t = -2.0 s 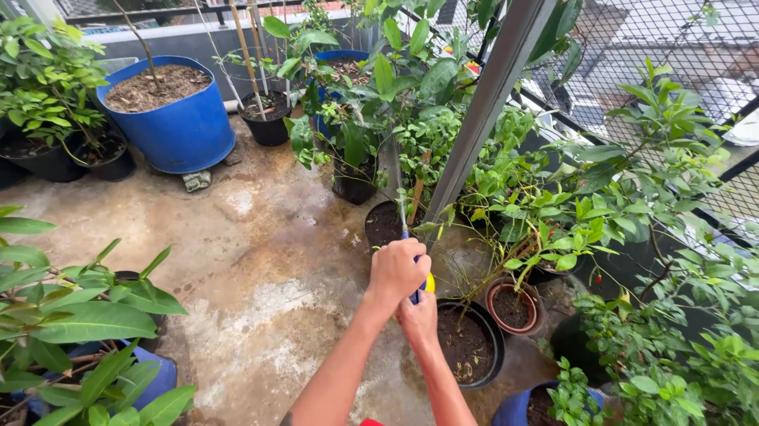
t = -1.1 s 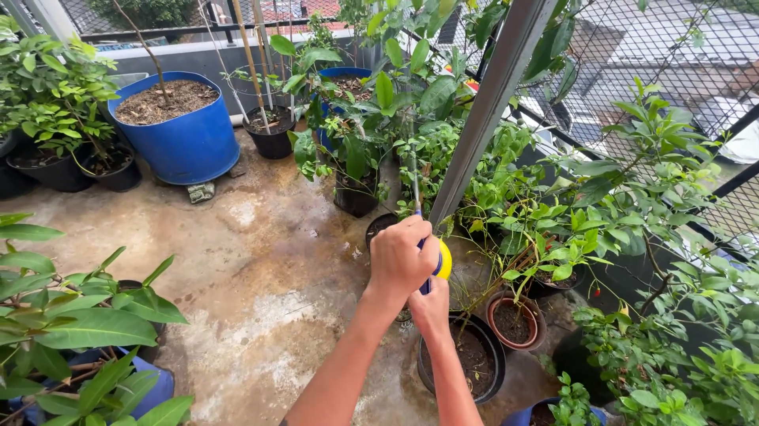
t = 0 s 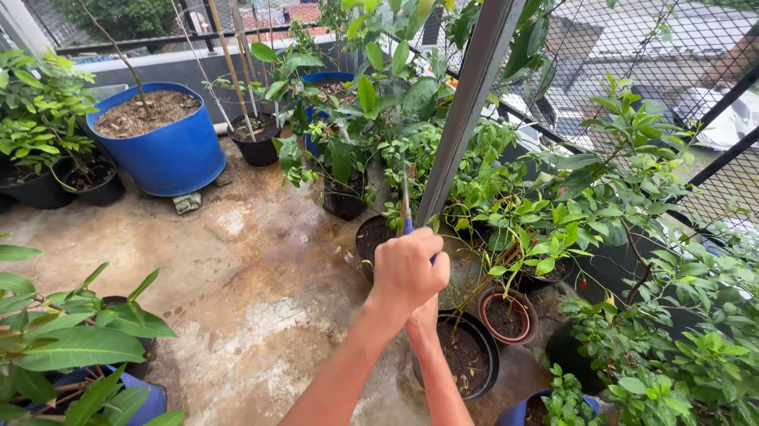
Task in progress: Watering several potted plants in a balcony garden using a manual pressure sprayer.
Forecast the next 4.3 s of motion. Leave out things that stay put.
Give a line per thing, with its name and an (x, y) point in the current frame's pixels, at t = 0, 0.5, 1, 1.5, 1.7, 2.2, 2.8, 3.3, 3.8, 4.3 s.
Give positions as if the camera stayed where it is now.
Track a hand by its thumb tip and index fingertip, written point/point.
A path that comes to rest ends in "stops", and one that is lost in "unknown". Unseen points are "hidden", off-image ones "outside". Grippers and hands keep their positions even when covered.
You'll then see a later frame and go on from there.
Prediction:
yellow and blue pressure sprayer: (415, 272) (415, 291) (414, 286) (412, 284) (404, 289) (404, 278) (401, 291) (399, 288) (392, 307) (383, 330)
left hand: (439, 250)/(430, 259) (431, 255)/(424, 262) (433, 234)/(427, 242) (416, 253)/(409, 257) (417, 264)/(402, 266) (422, 212)/(411, 234) (418, 253)/(409, 264) (421, 215)/(409, 238) (417, 227)/(409, 248) (394, 264)/(387, 281)
right hand: (401, 284)/(408, 266) (398, 294)/(397, 301) (391, 289)/(392, 296) (388, 289)/(388, 301) (385, 294)/(387, 303) (383, 287)/(387, 304) (385, 289)/(387, 309) (381, 293)/(386, 314) (383, 302)/(393, 321) (377, 329)/(385, 338)

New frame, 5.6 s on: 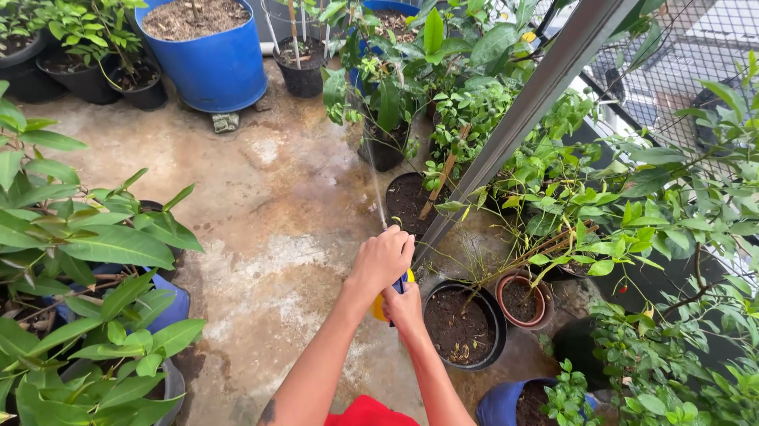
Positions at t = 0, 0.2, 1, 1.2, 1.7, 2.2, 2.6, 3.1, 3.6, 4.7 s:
yellow and blue pressure sprayer: (395, 288) (390, 285) (420, 293) (434, 291) (440, 281) (433, 265) (439, 265) (405, 267) (404, 266) (429, 256)
left hand: (411, 236)/(403, 247) (408, 217)/(399, 230) (448, 196)/(438, 210) (459, 198)/(449, 215) (463, 234)/(451, 245) (474, 196)/(460, 211) (490, 202)/(473, 216) (456, 182)/(443, 201) (426, 208)/(416, 224) (454, 186)/(443, 199)
right hand: (382, 283)/(388, 298) (379, 286)/(386, 301) (407, 301)/(411, 314) (419, 296)/(423, 309) (427, 275)/(426, 289) (414, 257)/(414, 276) (418, 259)/(415, 276) (391, 262)/(390, 282) (390, 258)/(388, 278) (408, 252)/(402, 275)

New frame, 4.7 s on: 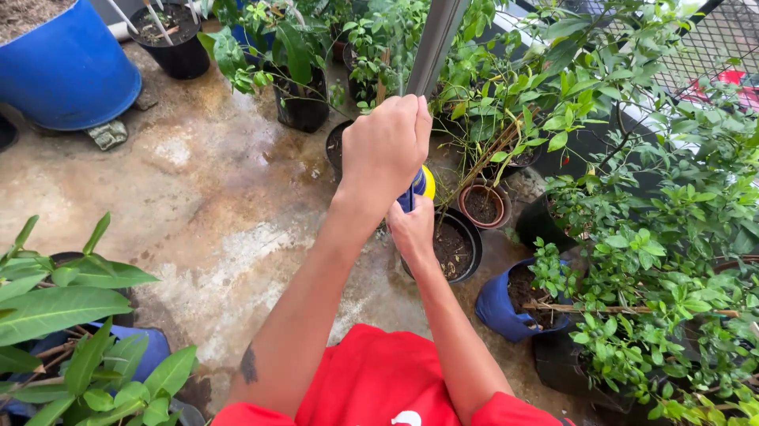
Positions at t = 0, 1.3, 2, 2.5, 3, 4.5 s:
yellow and blue pressure sprayer: (414, 188) (525, 287) outside outside outside outside
left hand: (423, 103)/(413, 123) (531, 228)/(517, 239) (731, 377)/(684, 387) (661, 369)/(634, 379) (697, 384)/(673, 388) outside/(731, 400)
right hand: (388, 195)/(390, 219) (495, 293)/(497, 303) (561, 412)/outside outside outside outside

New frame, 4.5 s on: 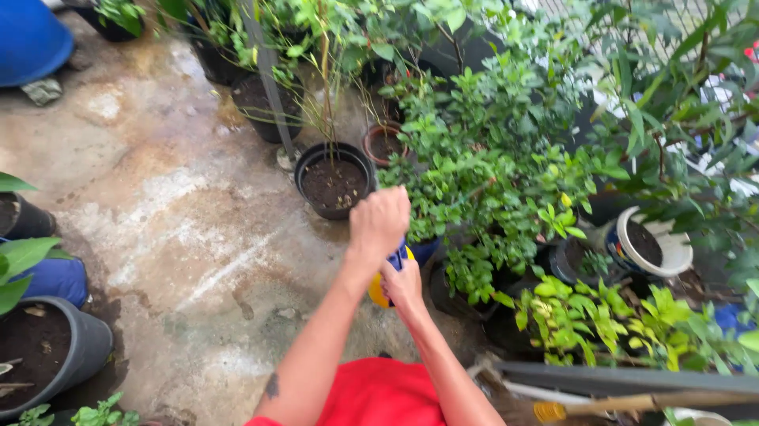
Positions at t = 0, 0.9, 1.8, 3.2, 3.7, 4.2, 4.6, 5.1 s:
yellow and blue pressure sprayer: (393, 267) (386, 245) (397, 245) (402, 228) (396, 248) (416, 242) (406, 244) (433, 248)
left hand: (405, 194)/(400, 208) (405, 141)/(396, 164) (408, 180)/(400, 192) (419, 150)/(410, 164) (430, 107)/(418, 131) (421, 180)/(413, 193) (430, 161)/(419, 179) (480, 145)/(459, 168)
right hand: (379, 262)/(385, 277) (375, 250)/(383, 265) (385, 237)/(392, 254) (390, 210)/(398, 232) (386, 241)/(395, 257) (395, 237)/(402, 254) (392, 228)/(406, 250) (408, 236)/(414, 257)

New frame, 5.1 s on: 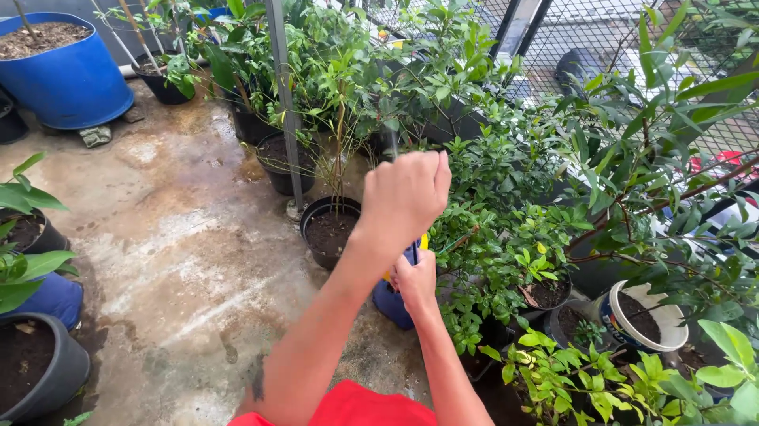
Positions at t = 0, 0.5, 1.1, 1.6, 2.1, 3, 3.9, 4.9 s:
yellow and blue pressure sprayer: (410, 253) (400, 265) (422, 261) (412, 307) outside outside outside outside
left hand: (444, 156)/(430, 178) (416, 206)/(407, 221) (442, 181)/(429, 204) (414, 259)/(406, 272) (383, 320)/(376, 338) (385, 401)/(379, 411) (478, 386)/(465, 398) (548, 375)/(525, 389)
right hand: (393, 252)/(397, 271) (383, 261)/(388, 283) (394, 264)/(398, 287) (385, 307)/(388, 329) (364, 417)/outside outside outside outside

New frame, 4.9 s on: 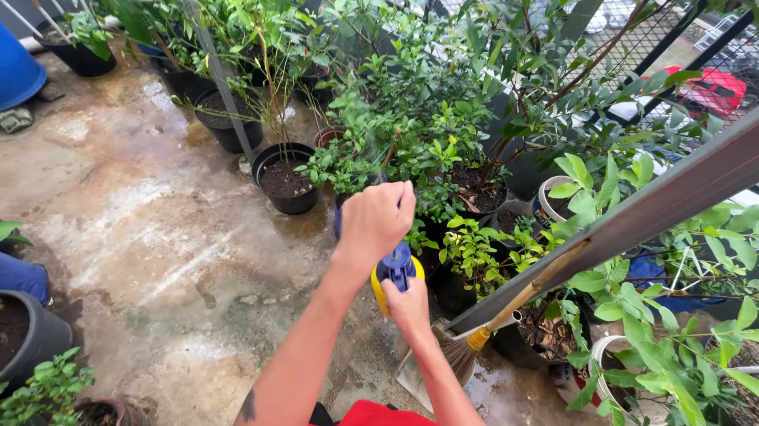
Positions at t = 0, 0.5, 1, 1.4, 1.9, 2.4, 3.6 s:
yellow and blue pressure sprayer: (397, 272) (416, 268) (396, 275) (393, 271) (401, 272) (396, 286) (416, 278)
left hand: (410, 185)/(401, 205) (413, 215)/(405, 228) (394, 228)/(385, 242) (418, 168)/(405, 195) (426, 186)/(416, 205) (412, 219)/(403, 237) (432, 212)/(421, 225)
right hand: (387, 282)/(389, 299) (392, 275)/(395, 292) (378, 285)/(384, 299) (384, 281)/(388, 298) (389, 270)/(394, 292) (384, 271)/(387, 294) (398, 270)/(406, 294)

